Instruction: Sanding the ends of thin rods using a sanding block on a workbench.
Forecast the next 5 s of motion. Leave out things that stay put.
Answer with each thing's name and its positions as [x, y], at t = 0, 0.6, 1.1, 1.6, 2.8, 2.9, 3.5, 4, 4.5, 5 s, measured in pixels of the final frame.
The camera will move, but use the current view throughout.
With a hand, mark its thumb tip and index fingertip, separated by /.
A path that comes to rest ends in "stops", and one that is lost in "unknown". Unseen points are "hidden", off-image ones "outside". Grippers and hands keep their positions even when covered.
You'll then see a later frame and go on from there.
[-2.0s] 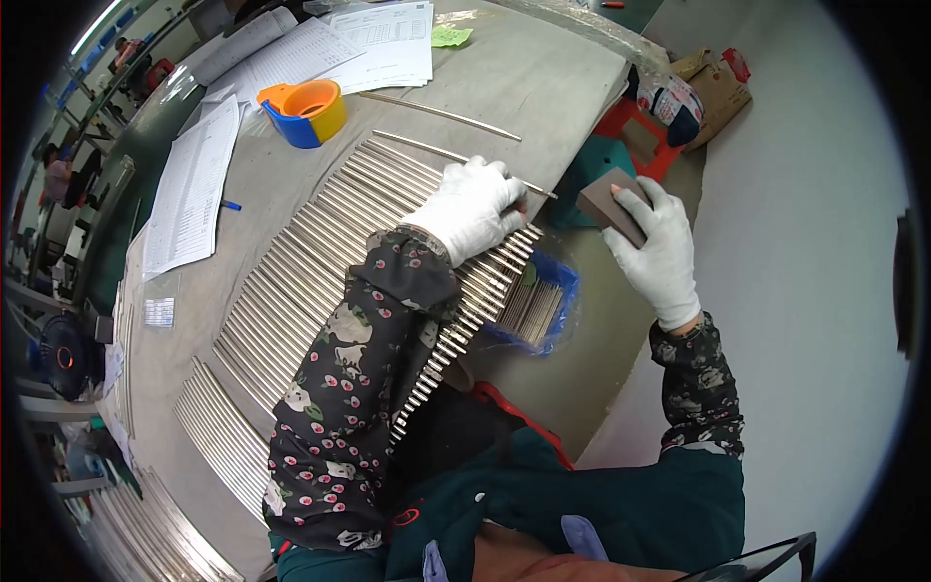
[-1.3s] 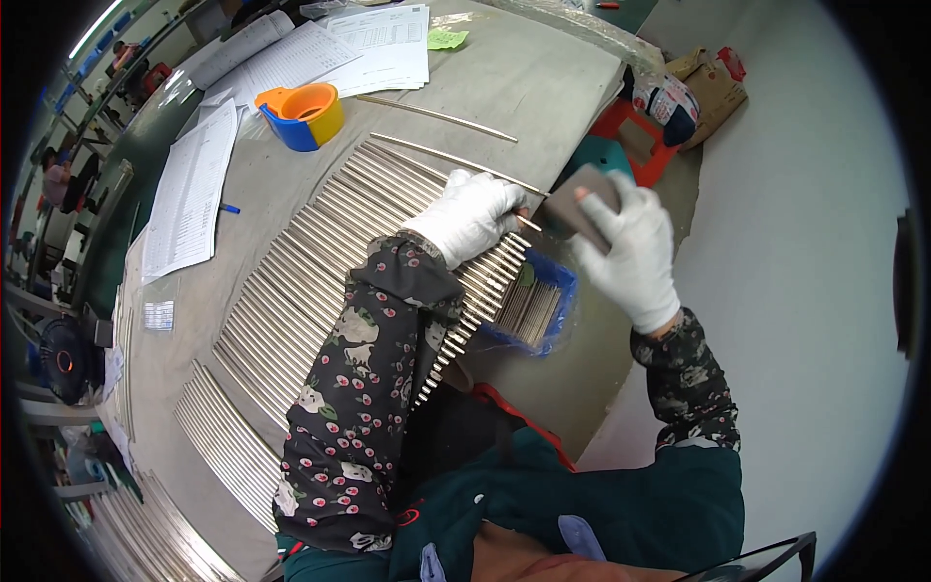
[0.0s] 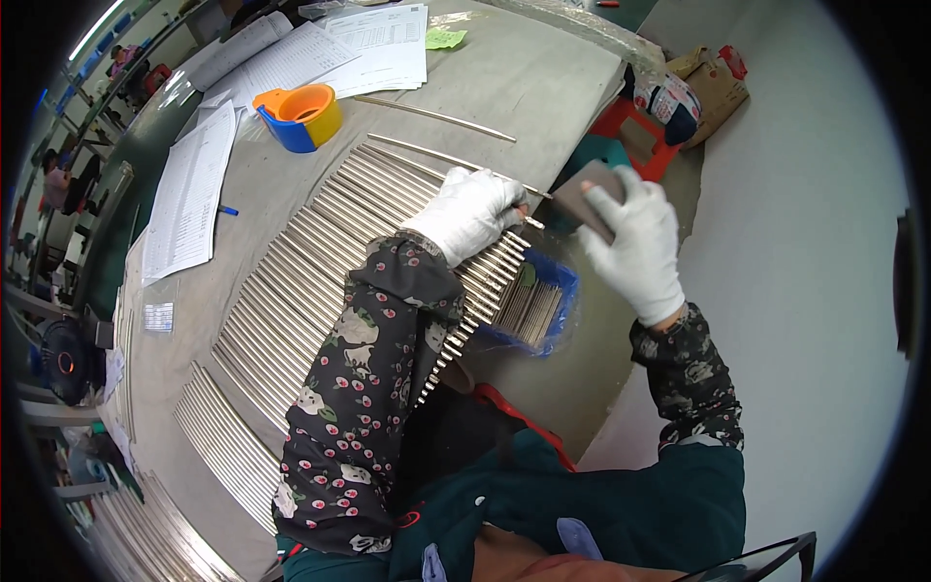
brown sanding block: [592, 201] [601, 221] [610, 194] [598, 194] [602, 221] [597, 222] [565, 228] [578, 227] [602, 191] [611, 189]
thin metal rod: hidden [439, 193] [446, 183] [448, 184] [455, 172] stops
left hand: [514, 219]/[515, 209] [500, 238]/[503, 224] [514, 221]/[505, 217] [516, 223]/[508, 217] [491, 247]/[489, 227] [495, 247]/[493, 228] [509, 225]/[502, 219] stops
right hand: [577, 254]/[575, 208] [597, 257]/[605, 208] [592, 237]/[596, 193] [585, 243]/[586, 198] [598, 255]/[606, 207] [595, 256]/[601, 209] [573, 260]/[571, 210] [575, 271]/[574, 220] [588, 240]/[583, 193] [595, 236]/[595, 190]

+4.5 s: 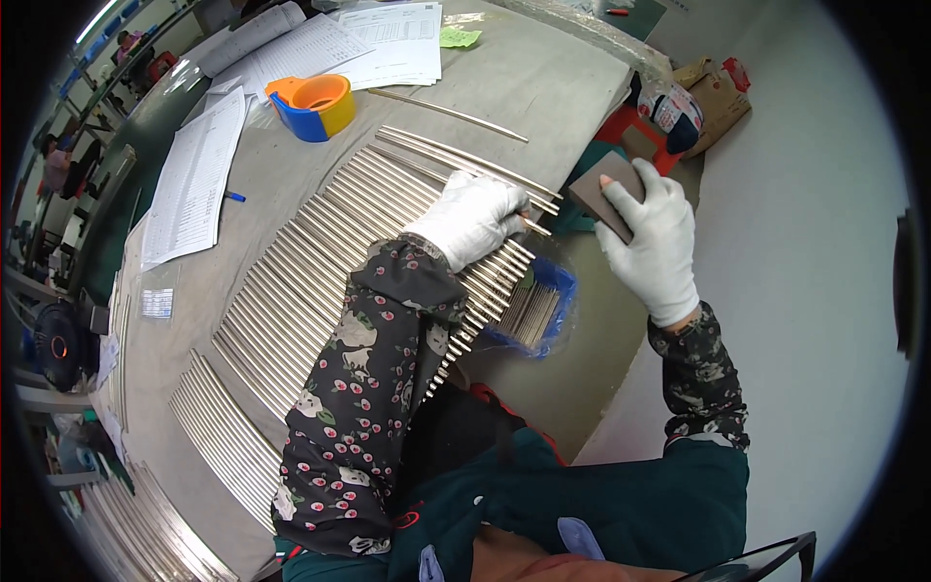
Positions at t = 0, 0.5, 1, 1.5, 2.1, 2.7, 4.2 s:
brown sanding block: [610, 195] [618, 193] [610, 219] [557, 265] [557, 247] [601, 211] [555, 272]
thin metal rod: hidden hidden [444, 201] [445, 193] [446, 192] [449, 191] [460, 183]
left hand: [518, 227]/[514, 218] [522, 226]/[511, 221] [508, 249]/[508, 233] [511, 234]/[507, 228] stops
right hand: [593, 242]/[592, 196] [601, 238]/[602, 194] [609, 252]/[614, 206] [571, 291]/[569, 239] [572, 278]/[562, 231] [595, 248]/[597, 201] [566, 297]/[562, 244]

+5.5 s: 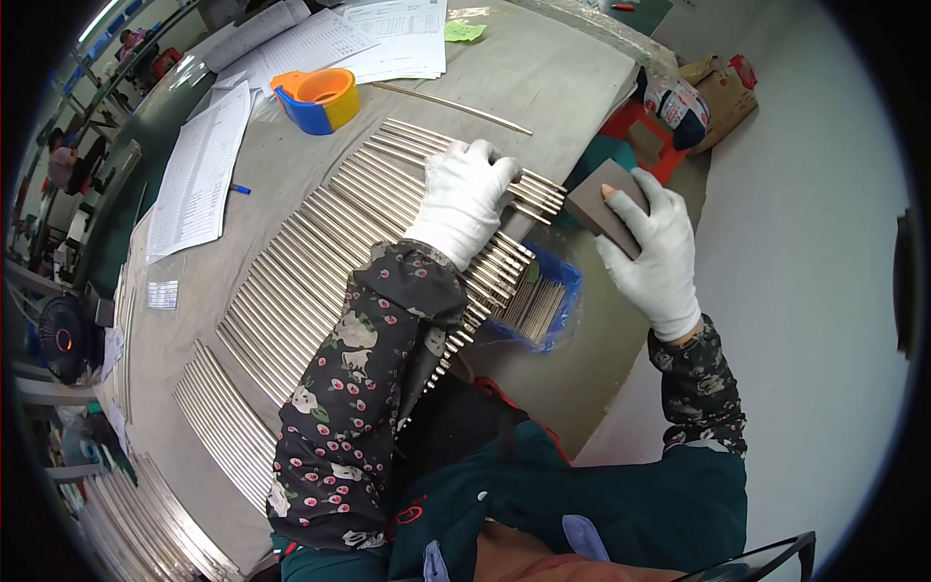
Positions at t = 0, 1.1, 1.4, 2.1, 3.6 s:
brown sanding block: [608, 205] [591, 212] [578, 224] [612, 208] [568, 242]
thin metal rod: [441, 202] [446, 195] [446, 192] [455, 176] [460, 183]
left hand: [513, 208]/[511, 194] [503, 237]/[503, 228] [511, 236]/[507, 228] [502, 202]/[504, 186] [516, 242]/[508, 237]
right hand: [605, 240]/[610, 193] [579, 252]/[579, 203] [585, 259]/[582, 210] [606, 245]/[611, 197] [580, 270]/[579, 222]

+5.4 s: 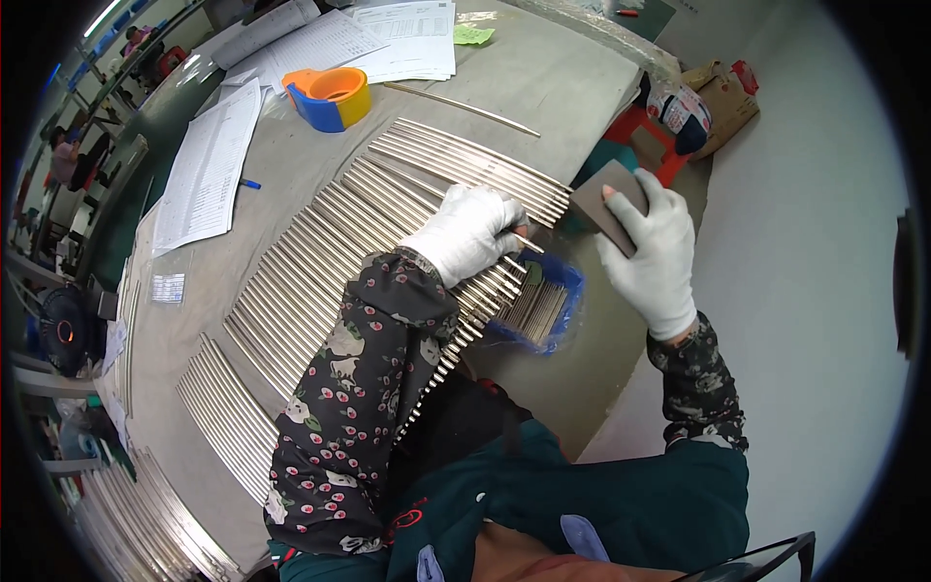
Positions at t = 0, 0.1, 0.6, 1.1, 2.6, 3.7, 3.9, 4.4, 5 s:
brown sanding block: [611, 205] [557, 257] [621, 202] [629, 229] [573, 225] [618, 221] [610, 240] [574, 233] [600, 214]
thin metal rod: [451, 199] [449, 198] [455, 180] [463, 179] hidden hidden hidden hidden hidden
thin metal rod: hidden hidden hidden [436, 212] [443, 202] [447, 181] stops
left hand: [518, 245]/[515, 237] [519, 239]/[514, 231] [503, 231]/[508, 215] [492, 257]/[490, 235] [512, 240]/[510, 235] [489, 233]/[493, 215] [485, 275]/[486, 253] [505, 250]/[503, 244] [511, 252]/[506, 244]
right hand: [605, 239]/[612, 192] [573, 277]/[567, 230] [612, 238]/[621, 192] [620, 263]/[632, 215] [576, 270]/[574, 221] [612, 258]/[620, 210] [604, 274]/[611, 226] [574, 278]/[571, 233] [591, 252]/[593, 207]

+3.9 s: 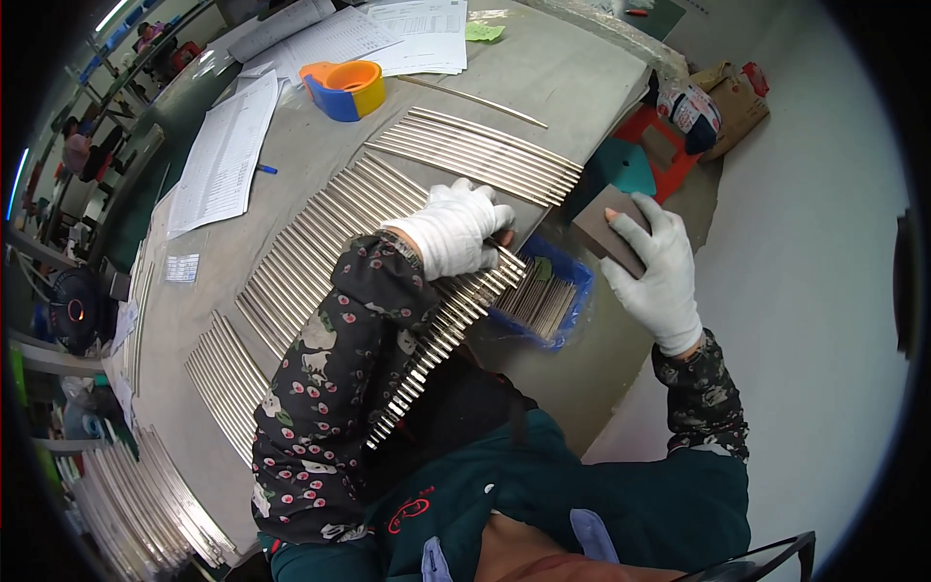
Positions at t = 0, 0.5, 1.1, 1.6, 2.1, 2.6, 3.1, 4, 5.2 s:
brown sanding block: [615, 230] [579, 222] [605, 204] [607, 200] [611, 211] [606, 225] [571, 246] [599, 204] [603, 227]
thin metal rod: [441, 205] [449, 198] [450, 196] [452, 192] [456, 171] [457, 173] [457, 173] [457, 173] hidden
thin metal rod: hidden hidden hidden hidden hidden [444, 205] [443, 203] [447, 199] [452, 184]
left hand: [493, 262]/[495, 242] [513, 239]/[511, 233] [518, 241]/[514, 233] [516, 232]/[516, 229] [501, 197]/[502, 185] [512, 245]/[508, 238] [523, 233]/[509, 236] [516, 235]/[511, 230] [503, 254]/[505, 244]
right hand: [610, 263]/[617, 216] [580, 266]/[576, 221] [597, 241]/[599, 197] [594, 244]/[595, 198] [606, 246]/[614, 199] [602, 259]/[607, 211] [583, 269]/[580, 222] [590, 248]/[587, 201] [600, 266]/[602, 215]

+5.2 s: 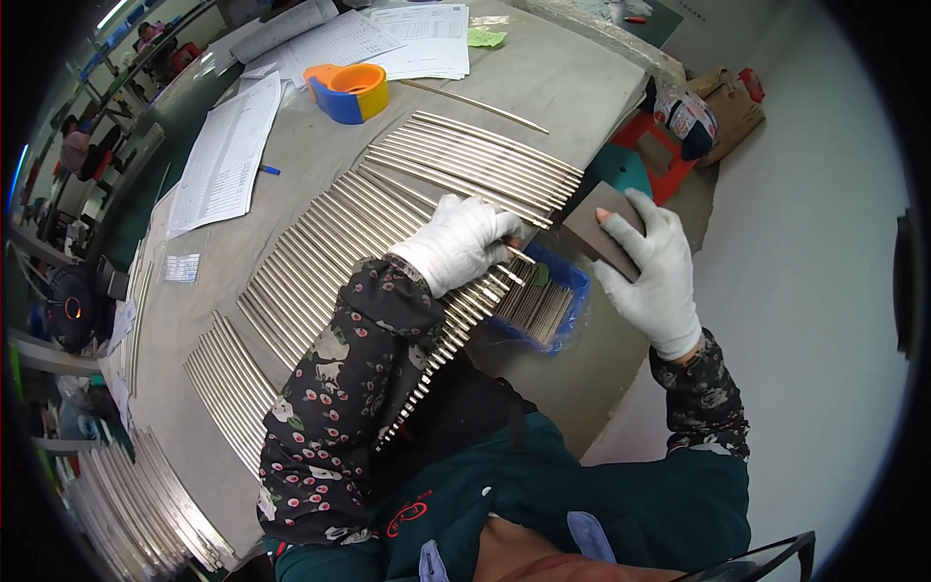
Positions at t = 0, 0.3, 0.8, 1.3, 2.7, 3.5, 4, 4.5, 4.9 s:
brown sanding block: [605, 230] [587, 220] [565, 248] [551, 258] [576, 242] [603, 211] [604, 224] [596, 239] [574, 245]
thin metal rod: [444, 211] [444, 208] [443, 207] [443, 207] [454, 188] [454, 188] hidden hidden hidden
thin metal rod: hidden hidden hidden hidden [441, 215] [443, 208] [450, 193] stops
left hand: [506, 257]/[508, 246] [502, 253]/[504, 239] [505, 253]/[505, 241] [511, 247]/[507, 241] [505, 259]/[506, 249] [511, 247]/[505, 242] [488, 219]/[493, 206] [483, 273]/[482, 256] [500, 254]/[496, 246]
right hand: [602, 269]/[604, 218] [572, 272]/[573, 223] [569, 292]/[564, 245] [566, 291]/[558, 244] [578, 277]/[575, 231] [593, 253]/[589, 206] [601, 262]/[605, 214] [593, 277]/[595, 228] [571, 289]/[570, 238]

